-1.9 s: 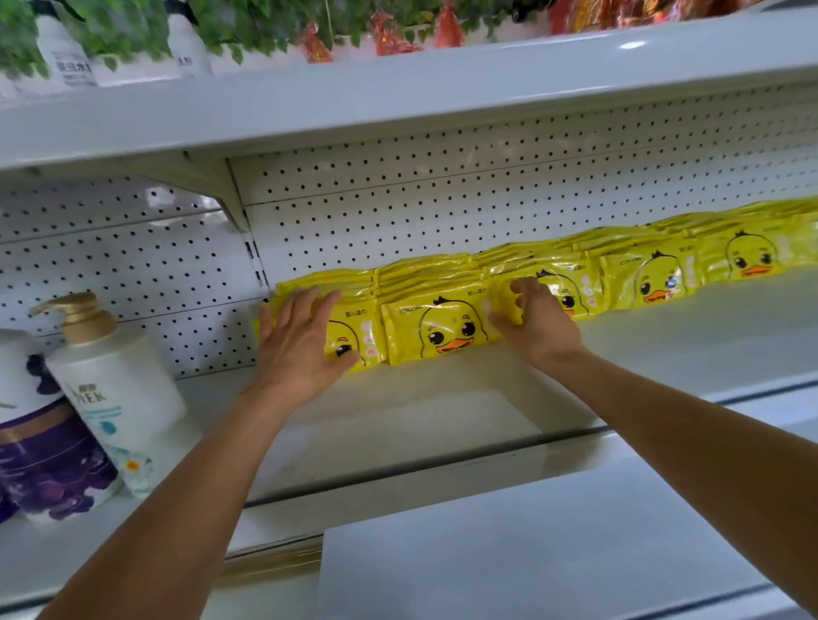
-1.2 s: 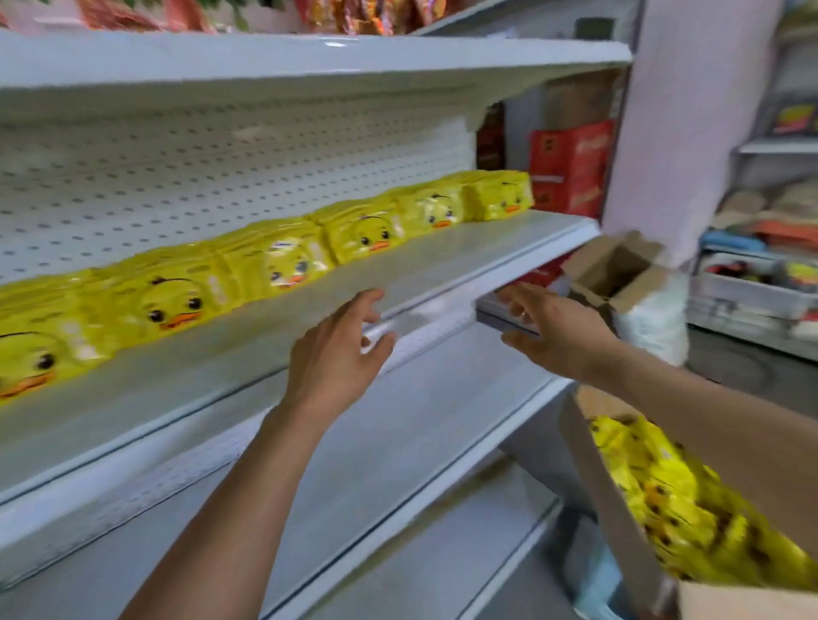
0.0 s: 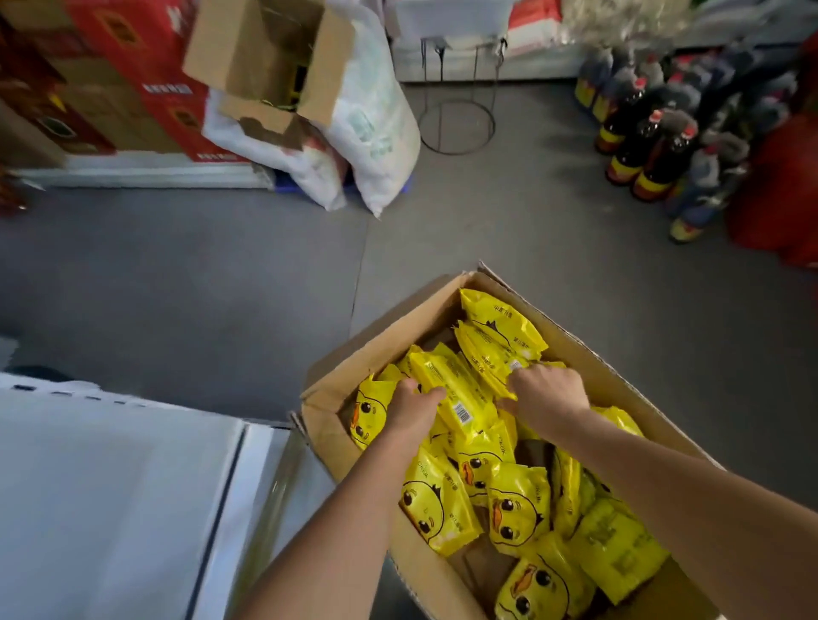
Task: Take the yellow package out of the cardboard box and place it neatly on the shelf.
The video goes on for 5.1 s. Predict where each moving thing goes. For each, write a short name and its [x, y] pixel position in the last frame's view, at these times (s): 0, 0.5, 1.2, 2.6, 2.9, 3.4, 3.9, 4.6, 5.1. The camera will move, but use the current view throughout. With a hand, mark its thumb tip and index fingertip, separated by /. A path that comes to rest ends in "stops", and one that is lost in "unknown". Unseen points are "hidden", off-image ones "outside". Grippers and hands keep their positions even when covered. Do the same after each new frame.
yellow duck wipes pack: [451, 389] [454, 382] outside hidden hidden hidden hidden hidden hidden
yellow duck wipes pack: [488, 358] [497, 356] [660, 532] hidden hidden hidden hidden hidden hidden
left hand: [446, 387]/[421, 384] [453, 381]/[447, 386] [426, 596]/[403, 554] unknown
right hand: [494, 398]/[515, 389] [516, 380]/[513, 378] [763, 440]/[734, 447] unknown

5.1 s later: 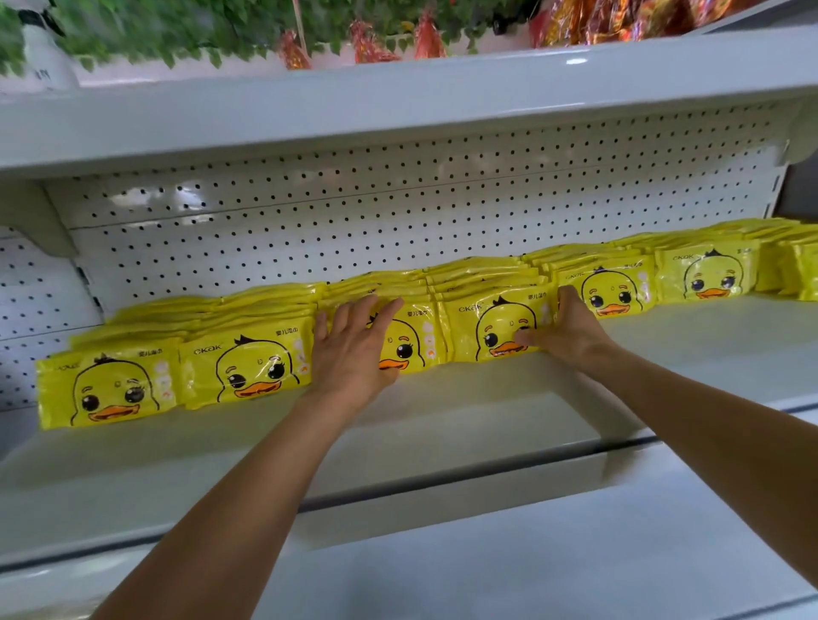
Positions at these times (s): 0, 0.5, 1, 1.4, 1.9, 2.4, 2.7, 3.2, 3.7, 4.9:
yellow duck wipes pack: hidden hidden hidden outside outside outside outside outside outside [600, 351]
yellow duck wipes pack: hidden hidden hidden outside outside outside outside outside outside [714, 343]
left hand: [399, 367]/[395, 291] [415, 349]/[400, 294] outside outside outside outside outside outside outside [560, 324]/[560, 329]
right hand: [514, 335]/[548, 303] [543, 336]/[568, 303] outside outside outside outside outside outside outside [743, 363]/[749, 343]

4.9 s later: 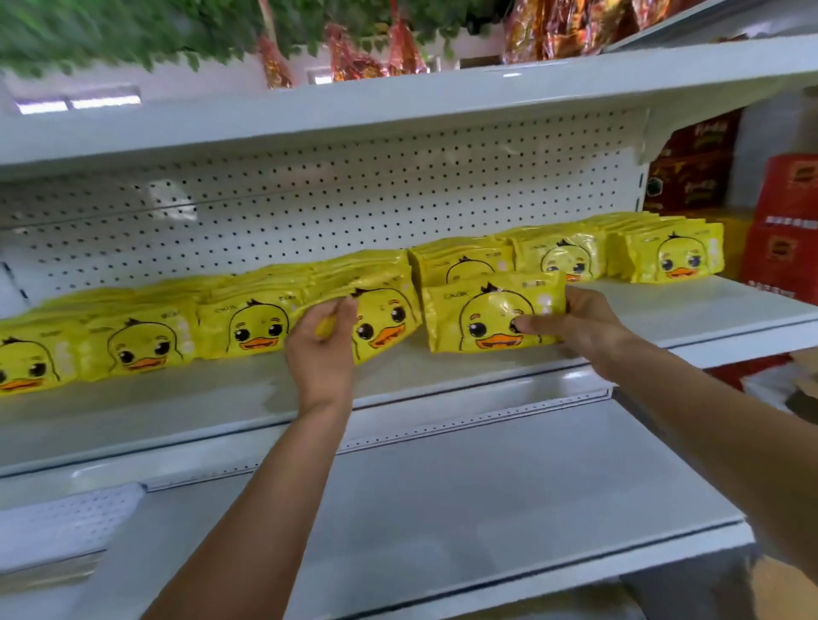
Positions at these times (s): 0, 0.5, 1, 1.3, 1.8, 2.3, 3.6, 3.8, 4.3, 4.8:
yellow duck wipes pack: [367, 317] [379, 295] [436, 271] [482, 262] [522, 262] [571, 270] [566, 263] stops
yellow duck wipes pack: [493, 313] [470, 284] stops
left hand: [352, 298]/[354, 302] [375, 300]/[341, 265] [435, 270]/[380, 259] [432, 244]/[445, 258] [469, 236]/[481, 253] [516, 267]/[500, 235] [545, 301]/[542, 271] [640, 354]/[641, 315] outside outside
right hand: [512, 328]/[523, 313] [486, 291]/[513, 280] [492, 240]/[498, 251] [528, 241]/[530, 256] [556, 251]/[568, 220] [575, 300]/[562, 243] [632, 326]/[629, 299] [752, 389]/[751, 354] outside outside

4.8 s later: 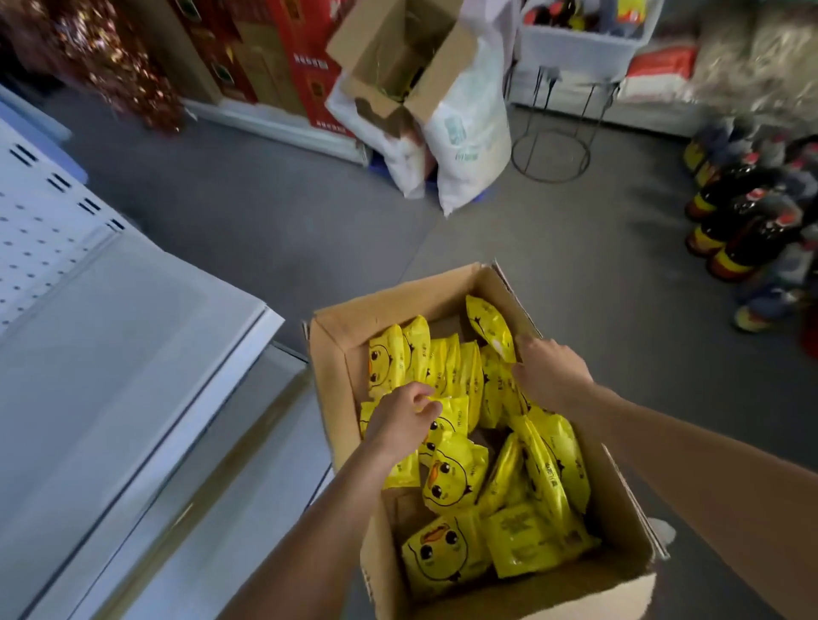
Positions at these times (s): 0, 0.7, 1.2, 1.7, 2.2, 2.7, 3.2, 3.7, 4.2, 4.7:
yellow duck wipes pack: [444, 422] [445, 426] [421, 415] [382, 391] [233, 576] outside hidden hidden hidden hidden
yellow duck wipes pack: [489, 327] [472, 330] [466, 330] [459, 344] [256, 545] hidden hidden hidden hidden hidden
left hand: [441, 403]/[436, 391] [447, 412]/[435, 406] [404, 392]/[397, 406] [372, 380]/[366, 380] [155, 573]/[209, 537] unknown
right hand: [519, 362]/[522, 355] [500, 342]/[499, 339] [469, 349]/[486, 318] [459, 333]/[464, 340] [238, 588]/[211, 586] unknown

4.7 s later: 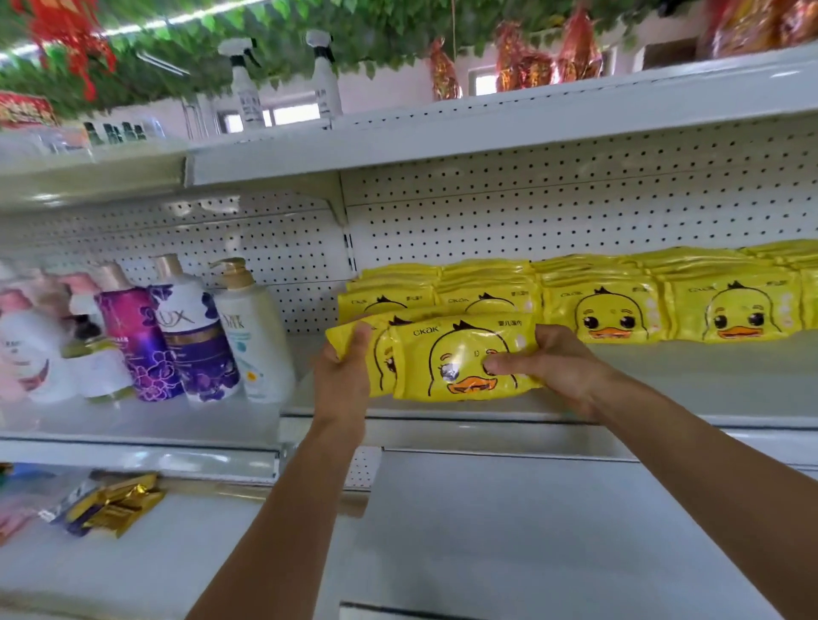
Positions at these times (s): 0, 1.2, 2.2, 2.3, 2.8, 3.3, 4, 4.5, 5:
yellow duck wipes pack: [367, 354] [357, 323] [480, 325] [480, 327] [487, 325] stops
yellow duck wipes pack: [465, 357] hidden [377, 325] stops
left hand: [364, 320]/[370, 324] [286, 297]/[323, 304] [384, 345]/[395, 287] [384, 346]/[394, 289] [463, 334]/[457, 288] outside outside outside outside
right hand: [477, 365]/[512, 359] [362, 306]/[389, 305] [494, 327]/[534, 300] [496, 328]/[536, 299] [559, 339]/[582, 299] outside unknown

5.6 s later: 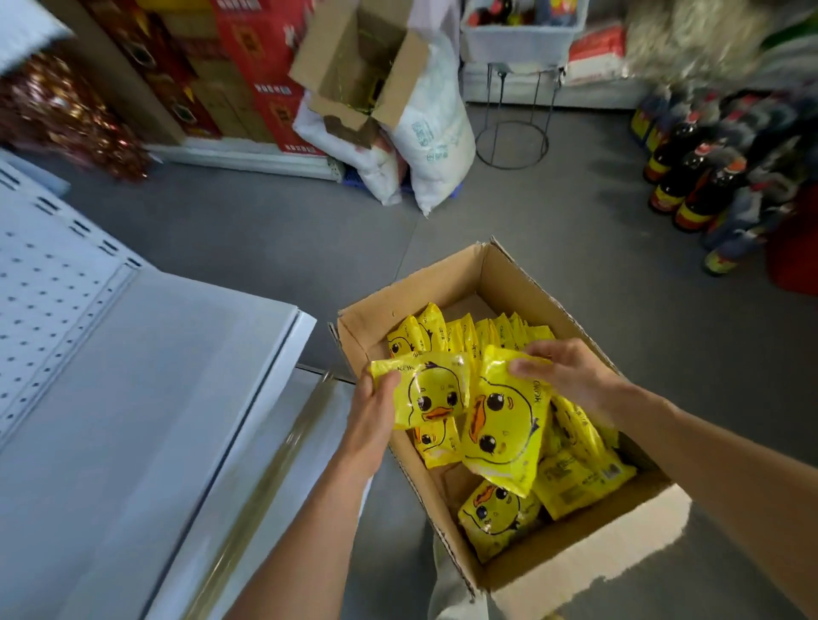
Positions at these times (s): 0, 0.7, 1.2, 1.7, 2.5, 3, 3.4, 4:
yellow duck wipes pack: [426, 387] [418, 591] hidden hidden hidden hidden hidden hidden
yellow duck wipes pack: [506, 418] [564, 561] outside hidden hidden hidden hidden hidden
left hand: [398, 370]/[403, 369] [422, 498]/[434, 510] unknown
right hand: [504, 365]/[508, 369] [424, 430]/[485, 402] outside unknown

